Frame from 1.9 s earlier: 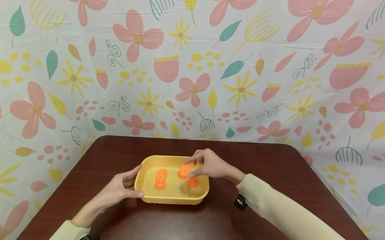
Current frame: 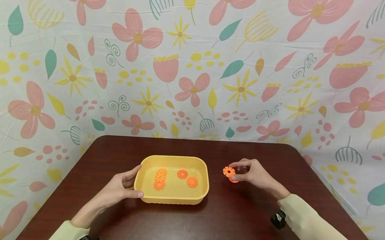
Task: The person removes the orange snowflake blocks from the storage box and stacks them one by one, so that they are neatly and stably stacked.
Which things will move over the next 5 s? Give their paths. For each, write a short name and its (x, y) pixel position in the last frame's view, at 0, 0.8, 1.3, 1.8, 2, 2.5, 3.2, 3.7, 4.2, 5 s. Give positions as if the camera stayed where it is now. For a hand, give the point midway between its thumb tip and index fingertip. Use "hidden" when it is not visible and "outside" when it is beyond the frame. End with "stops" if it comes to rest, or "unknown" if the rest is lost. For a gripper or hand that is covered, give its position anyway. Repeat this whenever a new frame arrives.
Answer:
right hand: (236, 173) (243, 176) (242, 177) (242, 177) (242, 177) (242, 177) (234, 175) (221, 175) (209, 175) (180, 182)

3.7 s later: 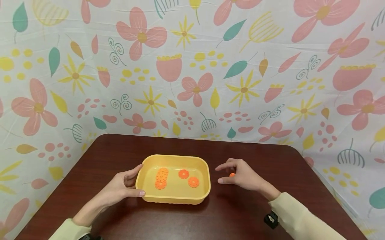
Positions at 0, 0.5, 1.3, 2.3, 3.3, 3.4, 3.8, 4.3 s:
orange snowflake block: (161, 178) (161, 178) (161, 178) (161, 178) (163, 180) (165, 183) (166, 183) (169, 182)
right hand: (223, 176) (211, 176) (182, 181) (169, 186) (172, 184) (173, 185) stops

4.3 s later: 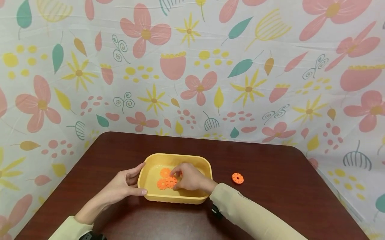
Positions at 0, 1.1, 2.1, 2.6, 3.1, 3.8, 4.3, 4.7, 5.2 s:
orange snowflake block: (171, 181) (172, 184) (172, 182) (171, 181) (175, 177) (189, 172) (202, 170) (215, 170) (230, 172)
right hand: (177, 184) (179, 185) (180, 184) (179, 183) (183, 178) (196, 173) (208, 172) (222, 171) (237, 173)

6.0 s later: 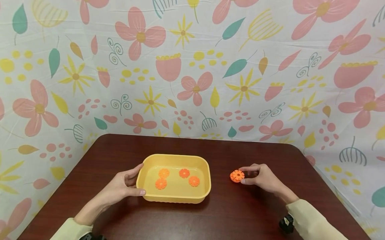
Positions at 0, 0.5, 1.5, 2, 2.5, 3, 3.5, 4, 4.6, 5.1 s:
right hand: (246, 176) (245, 176) (244, 177) (244, 175) (231, 174) (214, 172) (193, 173) (177, 178) (169, 184) (166, 187)

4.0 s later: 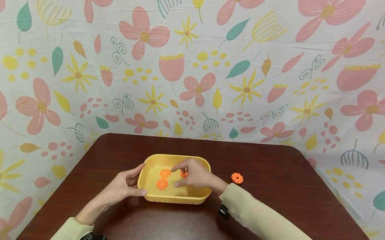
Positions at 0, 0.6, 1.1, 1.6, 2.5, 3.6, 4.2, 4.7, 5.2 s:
orange snowflake block: (162, 184) (162, 184) (162, 184) (162, 184) (169, 186) (171, 184) (171, 183) (172, 181) (174, 176)
right hand: (179, 179) (171, 185) (168, 187) (168, 187) (176, 187) (179, 185) (178, 185) (178, 181) (181, 178)

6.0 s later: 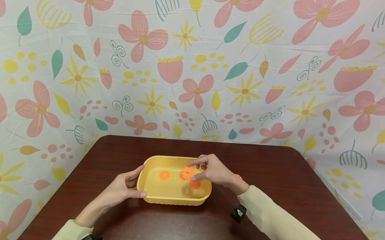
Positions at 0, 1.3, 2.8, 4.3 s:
orange snowflake block: (188, 173) (231, 173) (237, 178) (236, 179)
right hand: (195, 173) (238, 173) (245, 178) (242, 176)

